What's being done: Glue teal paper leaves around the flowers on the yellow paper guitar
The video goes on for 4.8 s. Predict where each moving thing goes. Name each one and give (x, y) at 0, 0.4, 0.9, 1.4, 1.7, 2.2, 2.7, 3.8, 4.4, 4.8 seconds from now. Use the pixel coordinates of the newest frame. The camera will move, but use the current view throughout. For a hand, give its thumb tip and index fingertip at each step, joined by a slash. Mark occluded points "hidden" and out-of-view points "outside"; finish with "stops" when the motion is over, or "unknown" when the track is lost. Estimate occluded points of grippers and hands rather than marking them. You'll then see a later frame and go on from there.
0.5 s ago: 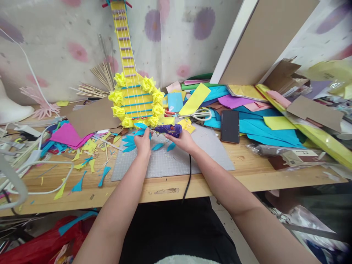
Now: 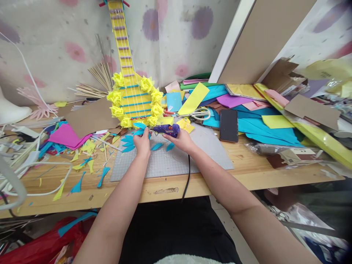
purple hot glue gun: (168, 130) (168, 130) (168, 130) (168, 130) (168, 130) (168, 130) (170, 129) hidden (199, 125) (200, 128)

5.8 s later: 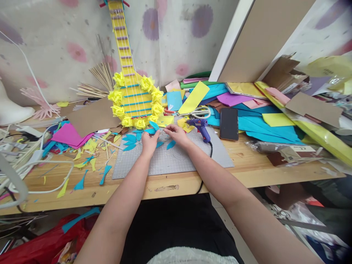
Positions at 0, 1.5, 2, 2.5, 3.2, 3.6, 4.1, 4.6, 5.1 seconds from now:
teal three-leaf paper sprig: (152, 129) (151, 130) (151, 129) (151, 129) (159, 126) (158, 126) stops
left hand: (161, 130)/(159, 133) (158, 127)/(158, 130) (159, 127)/(158, 130) (160, 126)/(158, 130) (133, 119)/(131, 122) (159, 130)/(154, 123) (164, 132)/(158, 126) stops
right hand: (162, 129)/(165, 131) (161, 132)/(164, 130) (161, 132)/(164, 130) (162, 128)/(165, 130) (168, 125)/(172, 129) (168, 124)/(172, 129) (168, 124)/(171, 129) (166, 125)/(170, 130) (163, 129)/(167, 125)

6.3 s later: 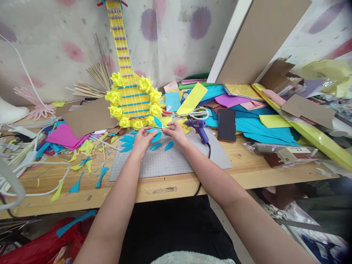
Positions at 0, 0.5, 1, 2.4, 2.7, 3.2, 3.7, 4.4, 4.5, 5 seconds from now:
teal three-leaf paper sprig: (156, 129) (153, 130) (153, 130) hidden (131, 137) stops
teal paper leaf with thin stem: (156, 146) (156, 146) (156, 146) (155, 144) (157, 133) (152, 131) (152, 133) (156, 129) (156, 126) (150, 130)
teal paper leaf: hidden hidden hidden (141, 132) (144, 132) (148, 132) (150, 135) (154, 135) (152, 134) (155, 139)
left hand: (157, 130)/(152, 128) (159, 132)/(153, 129) (159, 132)/(152, 129) (146, 131)/(143, 127) (154, 125)/(152, 124) (157, 131)/(150, 126) (161, 132)/(156, 130) (163, 133)/(161, 132) (161, 132)/(160, 130) (159, 128)/(158, 130)
right hand: (162, 129)/(168, 125) (161, 126)/(166, 125) (162, 124)/(166, 125) (168, 140)/(168, 141) (171, 134)/(170, 135) (164, 133)/(165, 133) (165, 130)/(167, 132) (168, 128)/(168, 130) (168, 127)/(169, 129) (163, 131)/(164, 134)

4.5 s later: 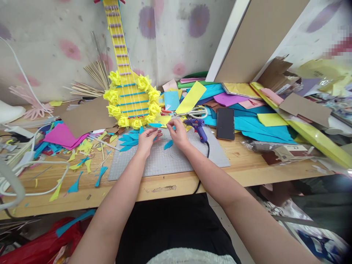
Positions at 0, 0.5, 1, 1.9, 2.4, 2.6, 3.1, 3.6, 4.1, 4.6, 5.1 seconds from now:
teal paper leaf with thin stem: (155, 125) (149, 129) (148, 129) (149, 127) (146, 127) (148, 127) (151, 128) stops
left hand: (160, 131)/(159, 129) (158, 127)/(157, 129) (157, 127)/(156, 125) (158, 128)/(156, 125) (154, 128)/(153, 126) (156, 128)/(154, 129) (160, 130)/(157, 132) (161, 131)/(159, 131) (162, 132)/(156, 129) (164, 135)/(158, 130) (162, 131)/(159, 130)
right hand: (167, 126)/(168, 128) (162, 130)/(163, 133) (156, 129)/(163, 125) (160, 128)/(166, 125) (179, 116)/(176, 111) (179, 120)/(175, 111) (158, 131)/(161, 131) (161, 131)/(165, 131) (161, 134)/(163, 128) (160, 132)/(164, 127) (161, 133)/(162, 130)

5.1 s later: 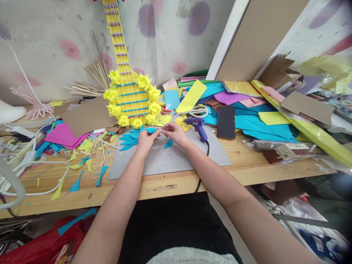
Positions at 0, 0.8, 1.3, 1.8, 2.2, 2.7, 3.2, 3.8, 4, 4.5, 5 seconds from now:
purple hot glue gun: (197, 125) (197, 125) (197, 125) (197, 125) (197, 125) (197, 125) (198, 124) (200, 115) (184, 125) (180, 128) (180, 128)
right hand: (161, 132)/(162, 129) (162, 131)/(165, 129) (161, 132)/(164, 129) (162, 132)/(164, 129) (161, 132)/(164, 129) (183, 110)/(185, 104) (191, 131)/(194, 123) (191, 121)/(193, 126) (177, 129)/(181, 133) (174, 134)/(174, 129) (173, 134)/(174, 130)

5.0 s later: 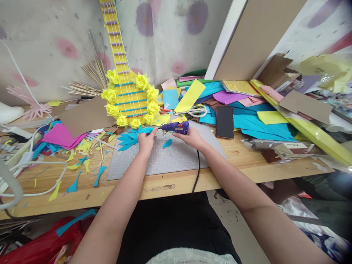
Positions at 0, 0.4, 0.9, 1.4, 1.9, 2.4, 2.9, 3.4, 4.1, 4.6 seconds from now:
purple hot glue gun: (177, 128) (177, 128) (177, 128) (179, 127) (186, 127) (185, 127) (186, 127) (187, 125) (197, 123) (200, 125)
teal paper leaf with thin stem: (147, 130) (147, 130) (147, 130) (151, 131) (158, 136) (158, 136) (159, 137) (158, 136) (142, 131) (142, 131)
left hand: (157, 128)/(156, 132) (157, 128)/(156, 132) (157, 128)/(156, 132) (158, 129)/(157, 133) (163, 133)/(162, 133) (164, 134)/(163, 134) (165, 135)/(163, 135) (164, 134)/(162, 135) (153, 126)/(151, 129) (153, 126)/(151, 129)
right hand: (171, 134)/(172, 130) (172, 135)/(172, 130) (172, 134)/(171, 130) (173, 133)/(174, 130) (180, 134)/(184, 136) (179, 134)/(182, 135) (180, 134)/(183, 134) (182, 131)/(185, 133) (191, 126)/(198, 120) (170, 120)/(170, 120)

